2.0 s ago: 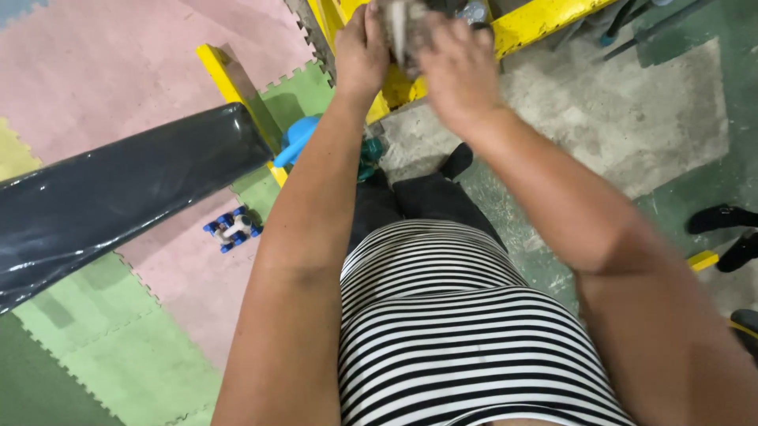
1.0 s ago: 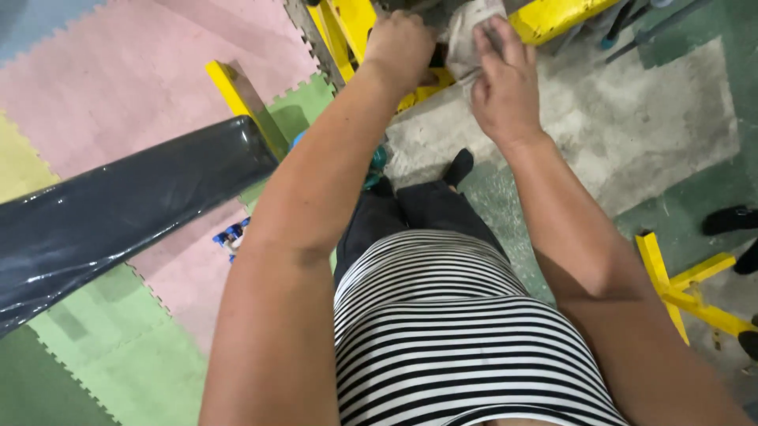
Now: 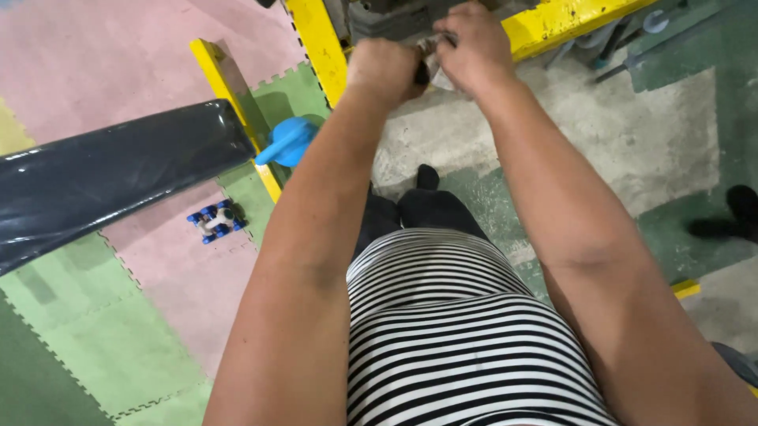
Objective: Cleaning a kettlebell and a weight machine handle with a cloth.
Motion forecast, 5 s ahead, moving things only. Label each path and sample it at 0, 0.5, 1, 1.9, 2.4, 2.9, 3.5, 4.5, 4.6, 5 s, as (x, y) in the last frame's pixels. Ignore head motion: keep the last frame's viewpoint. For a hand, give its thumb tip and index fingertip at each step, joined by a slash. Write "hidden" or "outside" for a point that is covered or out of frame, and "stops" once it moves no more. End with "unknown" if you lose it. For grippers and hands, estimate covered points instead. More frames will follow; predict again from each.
small black dumbbell: (423, 71) (422, 70) (422, 68) (420, 59) (421, 60) (431, 58) (404, 79) (422, 62) stops
dirty beige cloth: (438, 64) (438, 64) (477, 103) (434, 23) (432, 52) (479, 35) (422, 66) (405, 59) (405, 62) (402, 78)
left hand: (416, 82)/(408, 66) (420, 84)/(408, 70) (424, 92)/(403, 71) (410, 71)/(406, 63) (411, 68)/(406, 63) (422, 80)/(404, 61) (388, 119)/(371, 48) (379, 103)/(366, 67) (381, 109)/(366, 67) (382, 113)/(363, 67)
right hand: (441, 49)/(439, 32) (439, 43)/(433, 31) (491, 127)/(472, 101) (447, 51)/(439, 24) (431, 34)/(430, 24) (498, 61)/(492, 27) (439, 89)/(424, 54) (412, 104)/(400, 60) (412, 100)/(392, 65) (413, 132)/(400, 90)

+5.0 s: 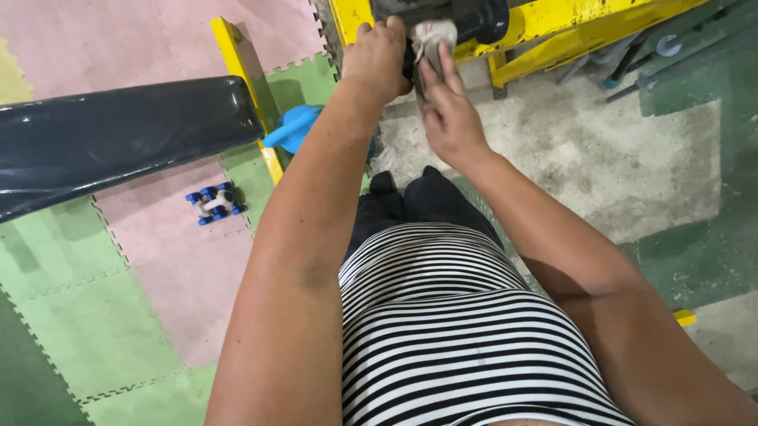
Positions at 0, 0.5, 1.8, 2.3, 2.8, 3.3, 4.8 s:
dirty beige cloth: (431, 45) (403, 37) (442, 19) (433, 59) (409, 42) (437, 18) (496, 16)
left hand: (405, 86)/(391, 35) (400, 77)/(388, 36) (404, 84)/(391, 34) (406, 86)/(390, 36) (400, 85)/(388, 36) (401, 86)/(390, 42) (446, 71)/(429, 48)
right hand: (436, 105)/(428, 56) (426, 65)/(413, 9) (439, 66)/(429, 22) (437, 104)/(426, 53) (437, 71)/(421, 46) (438, 66)/(418, 40) (516, 61)/(496, 22)

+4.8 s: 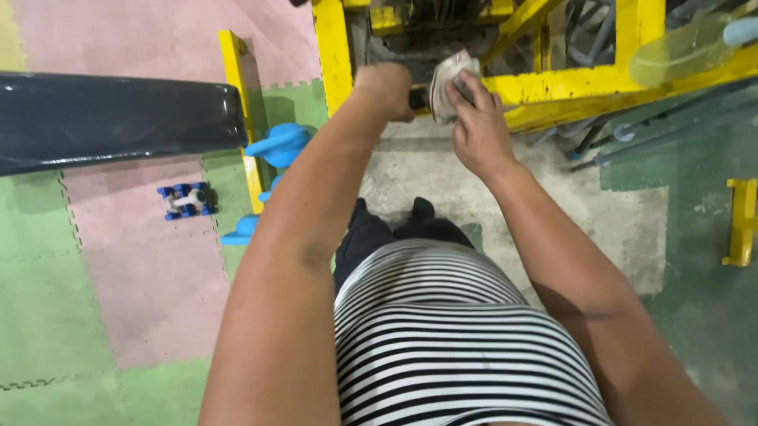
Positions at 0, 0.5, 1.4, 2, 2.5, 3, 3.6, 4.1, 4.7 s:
dirty beige cloth: (450, 83) (504, 78) (434, 76) (451, 68) (395, 98) (383, 89) (408, 73) (391, 119) (384, 90)
left hand: (406, 119)/(395, 97) (408, 110)/(410, 93) (408, 98)/(408, 97) (379, 131)/(367, 73) (374, 120)/(365, 83) (366, 114)/(363, 81) (376, 127)/(366, 83) (372, 117)/(365, 83) (373, 129)/(362, 86)
right hand: (464, 123)/(449, 87) (511, 97)/(529, 56) (450, 100)/(440, 73) (459, 62)/(451, 50) (403, 134)/(395, 103) (396, 114)/(386, 84) (417, 123)/(405, 83) (397, 158)/(399, 109) (409, 116)/(397, 95)

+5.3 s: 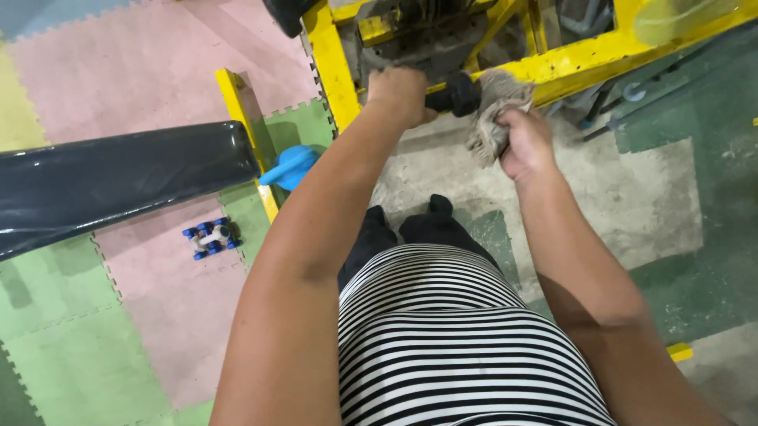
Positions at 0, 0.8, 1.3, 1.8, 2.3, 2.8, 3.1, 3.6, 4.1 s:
small black dumbbell: (431, 102) (431, 105) (433, 100) (426, 100) (424, 101) (417, 106) (436, 91) (488, 70) hidden
dirty beige cloth: (495, 109) (456, 85) (445, 75) (444, 73) (484, 40) (433, 89) (473, 64) (576, 29) (462, 91)
left hand: (431, 120)/(413, 91) (430, 114)/(422, 102) (431, 109)/(423, 101) (432, 115)/(422, 99) (403, 137)/(374, 93) (398, 140)/(375, 100) (416, 124)/(400, 67) (507, 102)/(486, 36) (439, 69)/(448, 56)
right hand: (501, 114)/(498, 96) (469, 98)/(469, 66) (457, 100)/(452, 79) (454, 62)/(456, 61) (483, 48)/(479, 40) (451, 104)/(432, 85) (485, 84)/(477, 61) (598, 42)/(583, 25) (454, 70)/(455, 44)

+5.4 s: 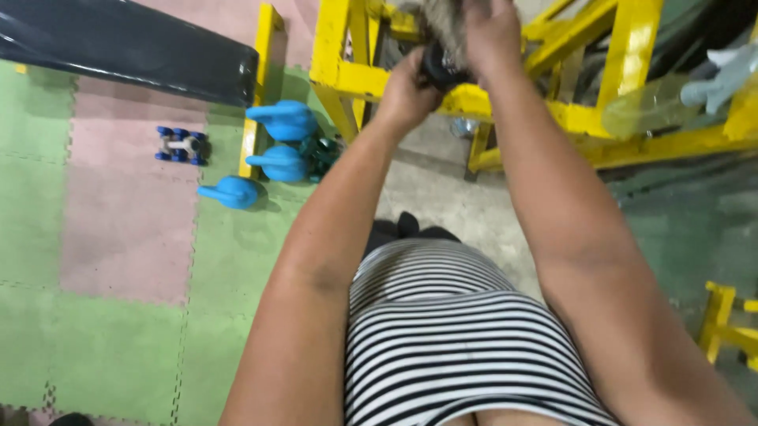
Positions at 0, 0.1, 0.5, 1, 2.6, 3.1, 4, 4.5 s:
small black dumbbell: (441, 69) (440, 59) (440, 56) (439, 51) (412, 54) (419, 58) (434, 69) (430, 51)
dirty beige cloth: (445, 26) (475, 21) (412, 63) (478, 29) (428, 92) hidden hidden (433, 127)
left hand: (449, 87)/(448, 53) (443, 89)/(442, 54) (425, 57)/(431, 43) (438, 78)/(419, 13) (429, 62)/(408, 15) (444, 68)/(410, 21) (442, 87)/(450, 36) (442, 69)/(439, 13)
right hand: outside outside (419, 47)/(424, 15) (489, 12)/(466, 5) (438, 107)/(435, 89) (428, 82)/(428, 67) (442, 50)/(438, 50) (447, 132)/(451, 113)

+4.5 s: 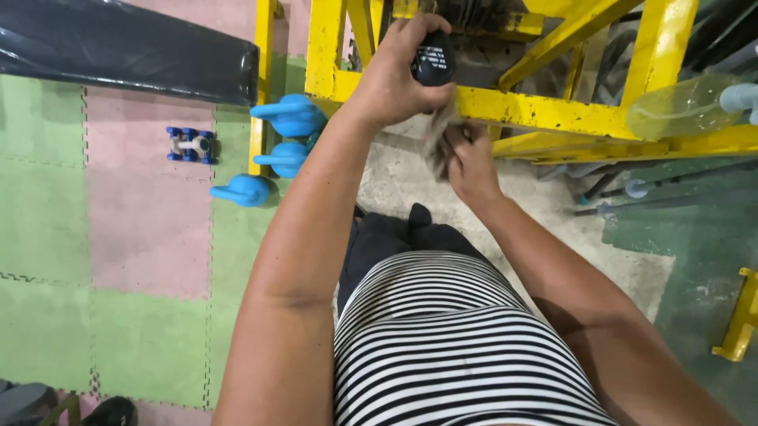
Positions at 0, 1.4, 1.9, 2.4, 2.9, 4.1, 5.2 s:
small black dumbbell: (434, 66) (409, 124) (408, 47) (392, 58) hidden (399, 56) (398, 60)
dirty beige cloth: (441, 137) (426, 125) (382, 57) (426, 105) (368, 57) (420, 4) outside
left hand: (447, 84)/(442, 24) (397, 174)/(400, 120) (384, 105)/(341, 0) (414, 94)/(391, 9) (421, 99)/(410, 45) (419, 87)/(404, 40) (422, 94)/(403, 37)
right hand: (456, 142)/(460, 122) (430, 91)/(413, 85) (383, 62)/(392, 35) (424, 111)/(418, 75) (384, 70)/(375, 10) outside outside

